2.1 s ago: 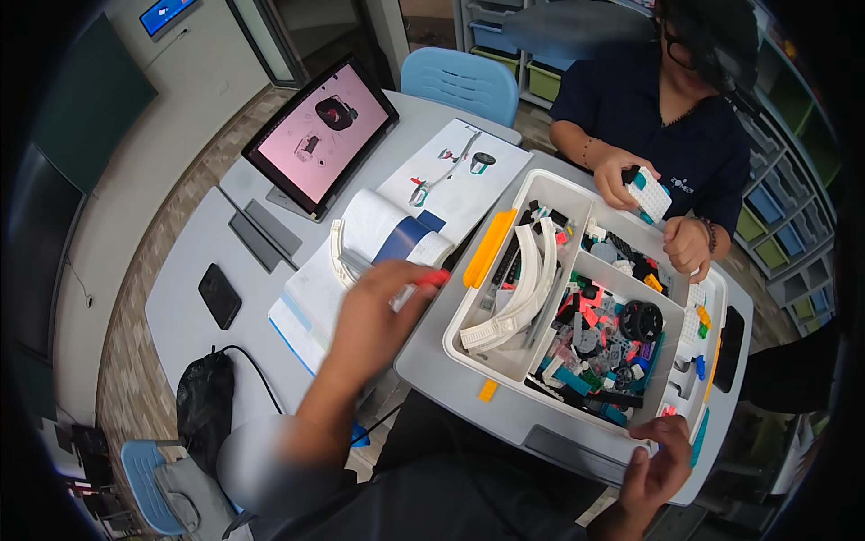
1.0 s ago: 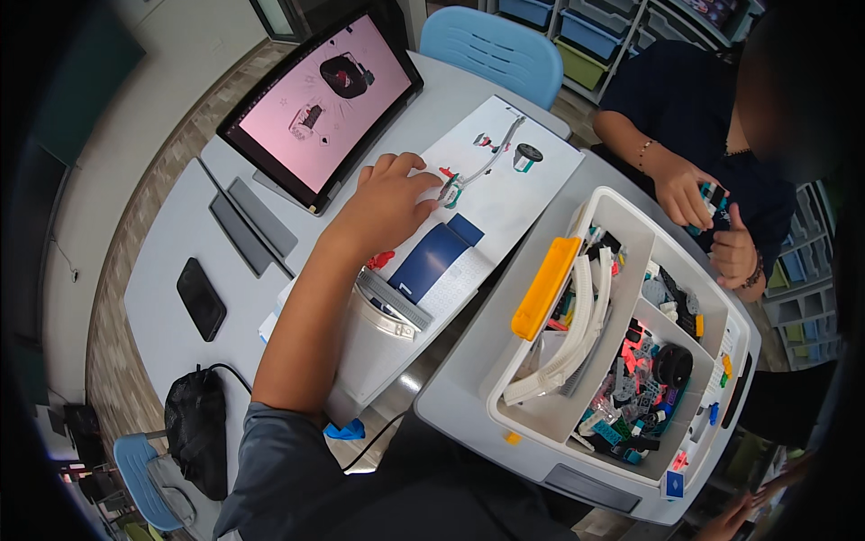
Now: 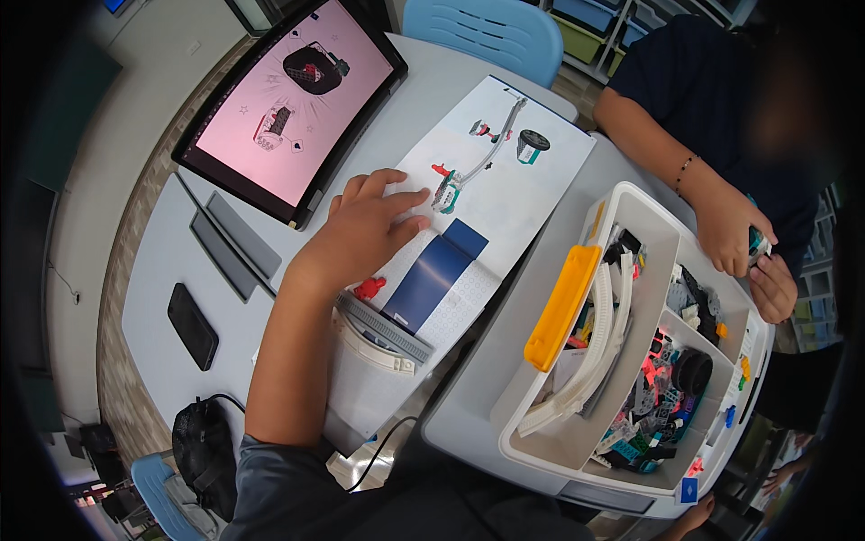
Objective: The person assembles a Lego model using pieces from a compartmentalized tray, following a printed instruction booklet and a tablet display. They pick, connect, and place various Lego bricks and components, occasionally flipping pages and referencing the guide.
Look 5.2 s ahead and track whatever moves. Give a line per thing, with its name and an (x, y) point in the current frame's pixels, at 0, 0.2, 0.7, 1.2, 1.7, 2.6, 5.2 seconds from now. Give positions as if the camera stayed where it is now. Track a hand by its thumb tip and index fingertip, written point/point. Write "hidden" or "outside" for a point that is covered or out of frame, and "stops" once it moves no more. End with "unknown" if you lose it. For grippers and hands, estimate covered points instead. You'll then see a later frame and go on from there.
left hand: (424, 225)/(423, 200) (425, 224)/(425, 199) (416, 226)/(423, 197) (387, 200)/(398, 179) (390, 194)/(399, 174) (413, 211)/(417, 187) (396, 210)/(401, 188)
right hand: (714, 492)/(712, 494) (714, 492)/(712, 494) (712, 491)/(712, 493) (715, 489)/(713, 487) (749, 444)/(762, 431) (726, 399)/(742, 358) unknown

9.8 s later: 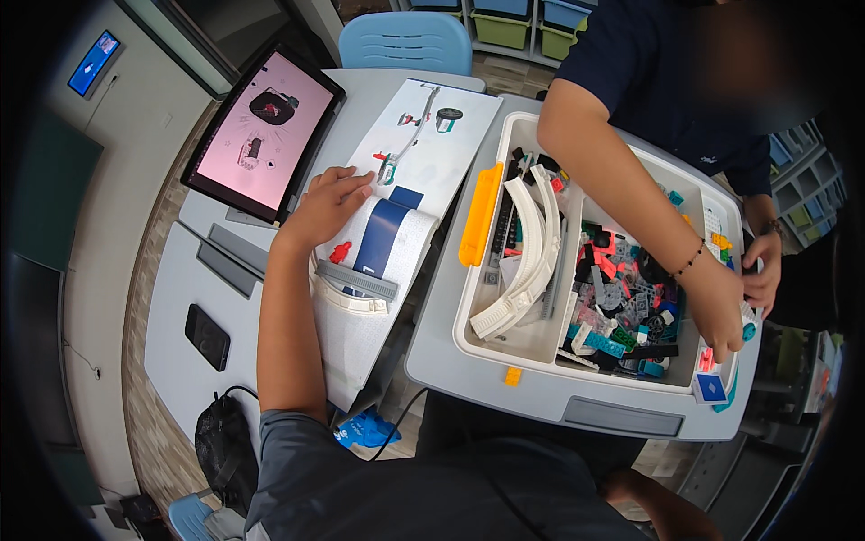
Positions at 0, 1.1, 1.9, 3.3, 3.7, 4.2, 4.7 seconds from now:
white and teal Lego motor block: (715, 223) (715, 223) (697, 215) (563, 376) (409, 172) (332, 157) (333, 156)
left hand: (366, 190)/(370, 178) (339, 188)/(346, 177) (348, 188)/(355, 177) (493, 378)/(541, 264) (407, 216)/(415, 146) (335, 167)/(327, 141) (336, 165)/(328, 140)
right hand: (593, 502)/(605, 500) (639, 492)/(638, 493) (698, 231)/(697, 205) (580, 404)/(596, 355) (632, 405)/(666, 328) (680, 382)/(683, 331) (666, 375)/(664, 337)

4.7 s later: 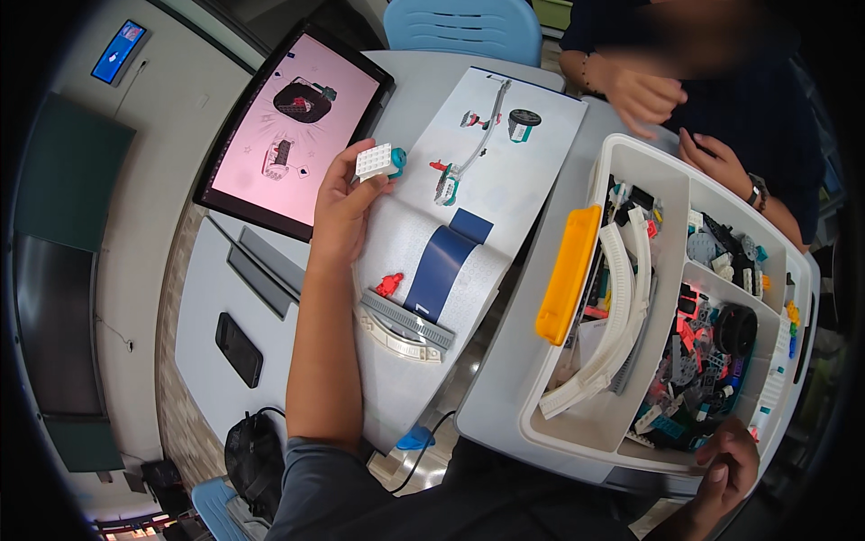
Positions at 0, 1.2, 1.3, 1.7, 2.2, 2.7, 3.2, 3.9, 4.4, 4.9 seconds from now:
white and teal Lego motor block: (380, 162) (374, 170) (382, 165) (415, 174) (421, 169) (404, 194) stops
left hand: (383, 175)/(373, 141) (358, 183)/(370, 135) (371, 178)/(377, 133) (390, 188)/(406, 150) (422, 182)/(405, 147) (328, 176)/(316, 150) (399, 185)/(431, 167) (372, 137)/(367, 119) (383, 175)/(365, 163) (395, 172)/(367, 152)
right hand: (712, 474)/(723, 432) (705, 477)/(708, 452) (705, 476)/(710, 450) (716, 485)/(718, 459) (721, 482)/(717, 466) (739, 524)/(748, 498) (728, 531)/(732, 511) (737, 512)/(740, 492) (692, 532)/(689, 526) (629, 502)/(628, 505)

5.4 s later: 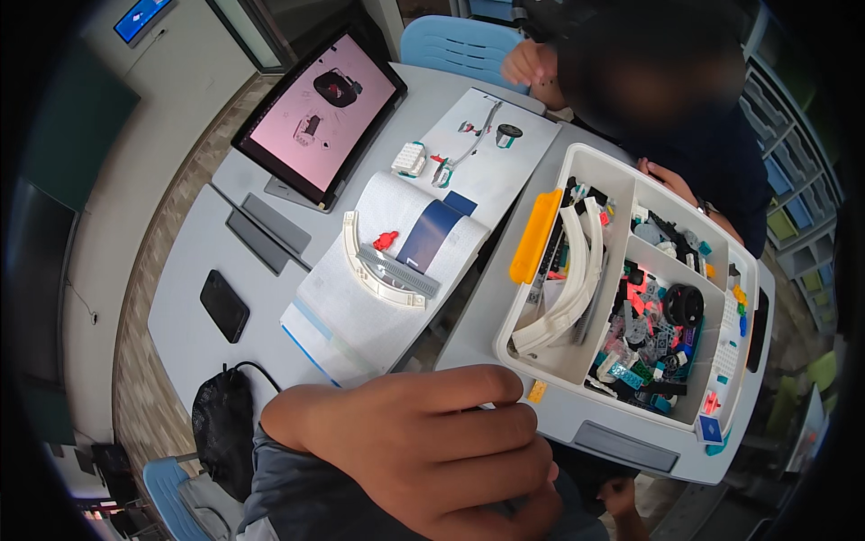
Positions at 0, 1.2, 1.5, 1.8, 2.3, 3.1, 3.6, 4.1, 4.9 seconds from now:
white curved Lego track: (368, 280) (368, 280) (368, 280) (368, 280) (368, 280) (342, 281) (270, 297) (198, 334) (177, 307)
long grey toothed Lego rack: (399, 270) (399, 270) (399, 270) (399, 270) (399, 270) (407, 274) (358, 277) (254, 276) (157, 327)
left hand: (560, 447)/(544, 479) (569, 469)/(541, 499) (554, 481)/(523, 493) (420, 317)/(397, 299) (360, 298)/(401, 227) (380, 297)/(391, 264) (345, 297)/(339, 273) (259, 301)/(246, 280) (204, 342)/(188, 301)
right hand: (601, 485)/(598, 488) (600, 483)/(596, 495) (600, 483)/(597, 495) (601, 480)/(598, 494) (593, 470)/(590, 487) (570, 466)/(569, 460) (568, 461)/(567, 455) (562, 462)/(564, 456) (577, 443)/(572, 442)

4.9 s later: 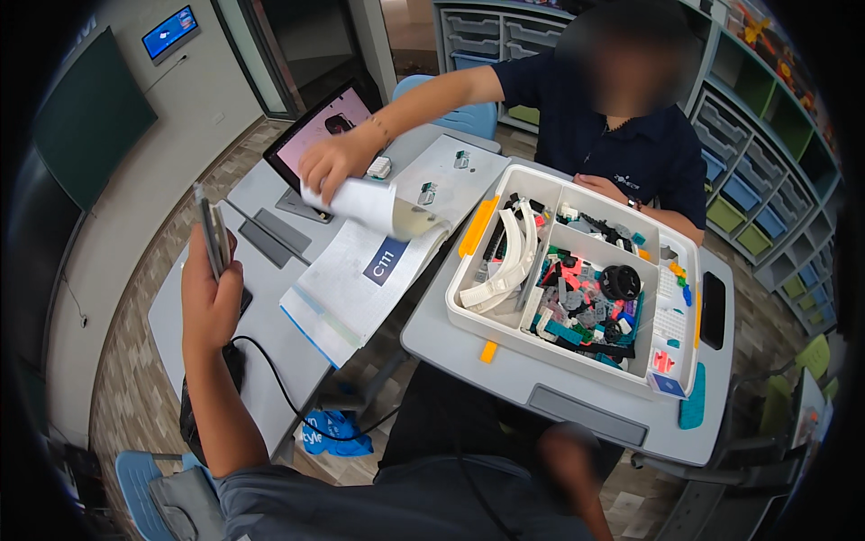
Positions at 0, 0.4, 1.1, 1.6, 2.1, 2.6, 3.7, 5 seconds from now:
white curved Lego track: (219, 237) (206, 245) (231, 272) (281, 320) (309, 321) (307, 322) (303, 337) (303, 337)
long grey toothed Lego rack: (210, 233) (267, 233) (309, 245) (356, 320) (344, 335) stops
left hand: (230, 269)/(226, 236) (266, 274)/(266, 230) (304, 279)/(296, 253) (358, 340)/(349, 307) (347, 355)/(340, 319) (349, 349)/(336, 321) (424, 263)/(418, 245) (326, 297)/(294, 292)
right hand: (547, 441)/(543, 442) (547, 440)/(544, 441) (551, 434)/(548, 438) (551, 434)/(551, 438) (553, 436)/(558, 422) stops

